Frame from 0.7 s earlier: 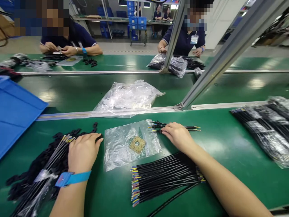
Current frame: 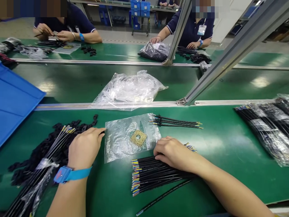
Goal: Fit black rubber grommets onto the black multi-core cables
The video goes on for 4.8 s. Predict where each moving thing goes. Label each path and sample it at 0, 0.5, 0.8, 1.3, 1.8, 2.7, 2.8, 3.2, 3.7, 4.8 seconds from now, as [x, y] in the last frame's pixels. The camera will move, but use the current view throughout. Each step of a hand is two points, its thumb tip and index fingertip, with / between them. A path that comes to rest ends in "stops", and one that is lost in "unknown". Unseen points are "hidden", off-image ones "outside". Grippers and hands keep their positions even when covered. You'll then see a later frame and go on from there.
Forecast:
black multi-core cable: hidden [171, 140] [173, 141] [163, 146] [163, 151] [170, 164] [170, 164] [170, 164] [167, 165] [169, 146]
black rubber grommet: [103, 131] [105, 128] [116, 133] [124, 144] [125, 147] [143, 161] [143, 162] [145, 162] [144, 164] [151, 149]
left hand: [101, 132]/[104, 130] [107, 128]/[108, 124] [118, 135]/[115, 130] [124, 144]/[123, 139] [125, 148]/[125, 142] [144, 163]/[143, 158] [144, 164]/[144, 159] [143, 164]/[145, 160] [146, 168]/[142, 154] [118, 155]/[116, 148]
right hand: [157, 157]/[157, 158] [159, 141]/[155, 143] [160, 140]/[158, 143] [160, 147]/[150, 142] [162, 153]/[148, 150] [151, 161]/[148, 158] [150, 161]/[148, 160] [149, 162]/[146, 164] [148, 166]/[146, 165] [156, 150]/[152, 148]

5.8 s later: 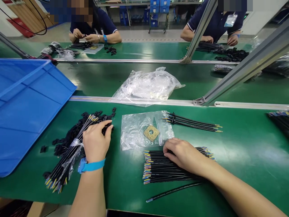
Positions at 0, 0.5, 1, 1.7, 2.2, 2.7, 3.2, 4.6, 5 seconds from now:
black multi-core cable: hidden [179, 146] [188, 143] [181, 142] [181, 146] [184, 149] [184, 152] [180, 162] [195, 134]
black rubber grommet: [108, 125] [127, 130] [131, 135] [138, 135] [143, 139] [143, 139] [148, 146] [156, 158] [172, 130]
left hand: [111, 125]/[111, 122] [126, 130]/[130, 128] [132, 136]/[131, 135] [139, 137]/[139, 131] [144, 142]/[144, 136] [144, 140]/[143, 137] [150, 147]/[147, 141] [163, 164]/[161, 154] [112, 127]/[110, 124]
right hand: [167, 153]/[165, 154] [168, 145]/[162, 145] [171, 140]/[164, 139] [172, 141]/[160, 136] [174, 147]/[162, 141] [173, 155]/[160, 147] [173, 150]/[160, 146] [160, 156]/[158, 160] [176, 132]/[172, 131]

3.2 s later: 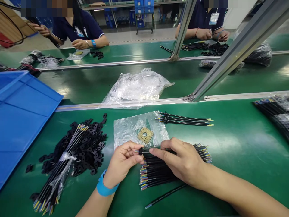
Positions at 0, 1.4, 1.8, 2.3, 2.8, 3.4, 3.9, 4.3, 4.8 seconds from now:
black multi-core cable: [175, 153] [172, 164] [184, 133] [184, 121] [184, 125] stops
black rubber grommet: [140, 151] [148, 163] [163, 131] [166, 118] [164, 124] stops
black multi-core cable: hidden hidden hidden hidden hidden [174, 139] [180, 140] [173, 144] [172, 148]
black rubber grommet: hidden hidden hidden [100, 142] [102, 140] [104, 135] [122, 135] [130, 136] [135, 139]
left hand: [141, 153]/[140, 146] [156, 169]/[154, 158] [102, 135]/[101, 132] [105, 138]/[103, 139] [106, 137]/[106, 136] [108, 134]/[107, 129] [123, 138]/[122, 132] [129, 141]/[128, 134] [133, 144]/[133, 135]
right hand: [165, 152]/[152, 149] [152, 161]/[151, 165] [168, 132]/[164, 132] [171, 118]/[168, 117] [162, 160]/[161, 157] [163, 140]/[157, 140] [166, 139]/[161, 140] [162, 142]/[151, 138] [160, 145]/[148, 141]

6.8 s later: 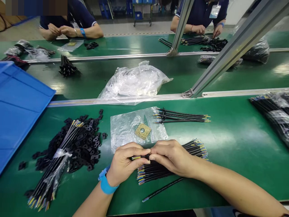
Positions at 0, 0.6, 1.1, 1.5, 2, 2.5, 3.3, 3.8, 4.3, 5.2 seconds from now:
black multi-core cable: [169, 157] [183, 127] [182, 120] [182, 120] stops
black rubber grommet: [148, 157] [164, 124] [166, 119] [164, 119] stops
black multi-core cable: [170, 184] [170, 184] [170, 184] [170, 184] [170, 184] [170, 184] [177, 180] [176, 135] [179, 138] [174, 150]
black rubber grommet: hidden hidden [99, 129] [104, 127] [107, 127] [109, 127] [109, 126] [114, 128] [115, 130] [130, 143]
left hand: [151, 162]/[153, 151] [105, 133]/[102, 133] [102, 129]/[104, 125] [107, 128]/[105, 122] [111, 130]/[107, 121] [113, 129]/[108, 121] [112, 129]/[108, 121] [116, 132]/[113, 123] [119, 132]/[117, 124] [126, 148]/[130, 137]
right hand: [152, 157]/[152, 161] [168, 127]/[165, 127] [175, 113]/[172, 113] [170, 117]/[166, 112] [156, 153]/[156, 153] [158, 180]/[161, 176] [164, 179]/[165, 180] [161, 133]/[157, 137] [164, 135]/[158, 137] [161, 148]/[150, 146]

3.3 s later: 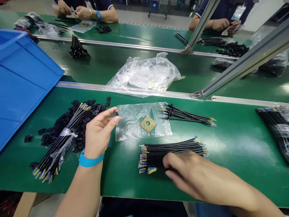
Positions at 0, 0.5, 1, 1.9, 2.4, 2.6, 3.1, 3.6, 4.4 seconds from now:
black multi-core cable: [181, 172] [180, 131] [183, 135] [182, 143] [181, 142] [182, 142] [185, 152] [181, 157] [192, 134]
black rubber grommet: [117, 113] [122, 115] [123, 117] [138, 131] [141, 134] [142, 134] [149, 143] [155, 151] [170, 130]
left hand: [121, 116]/[116, 108] [124, 119]/[120, 111] [127, 119]/[125, 112] [136, 134]/[138, 126] [142, 138]/[141, 129] [142, 136]/[141, 128] [154, 146]/[152, 139] [162, 160]/[162, 147] [106, 119]/[105, 118]
right hand: [168, 169]/[168, 171] [165, 128]/[161, 131] [168, 130]/[162, 131] [169, 140]/[159, 136] [170, 139]/[159, 135] [170, 140]/[159, 135] [168, 148]/[161, 144] [157, 151]/[155, 154] [175, 133]/[171, 134]

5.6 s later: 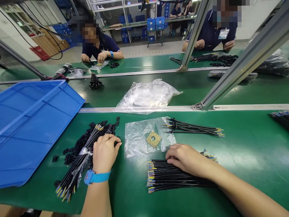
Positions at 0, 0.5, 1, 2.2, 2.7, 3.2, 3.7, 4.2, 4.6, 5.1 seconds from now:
black multi-core cable: hidden hidden [185, 148] [181, 153] [181, 157] [184, 164] [181, 168] [182, 169] [184, 153] [192, 128]
black rubber grommet: [116, 143] [118, 134] [123, 131] [144, 145] [144, 146] [150, 154] [157, 162] [159, 164] [162, 152] [174, 125]
left hand: [118, 141]/[119, 143] [121, 135]/[120, 133] [124, 134]/[124, 129] [143, 147]/[144, 141] [146, 149]/[145, 143] [152, 155]/[150, 149] [160, 166]/[157, 157] [164, 170]/[161, 160] [149, 160]/[147, 141] [118, 138]/[118, 137]
right hand: [168, 160]/[168, 162] [168, 162]/[167, 165] [168, 145]/[164, 145] [172, 151]/[159, 147] [173, 156]/[158, 150] [169, 163]/[160, 154] [163, 165]/[160, 163] [160, 163]/[161, 170] [167, 152]/[165, 152] [180, 127]/[175, 124]

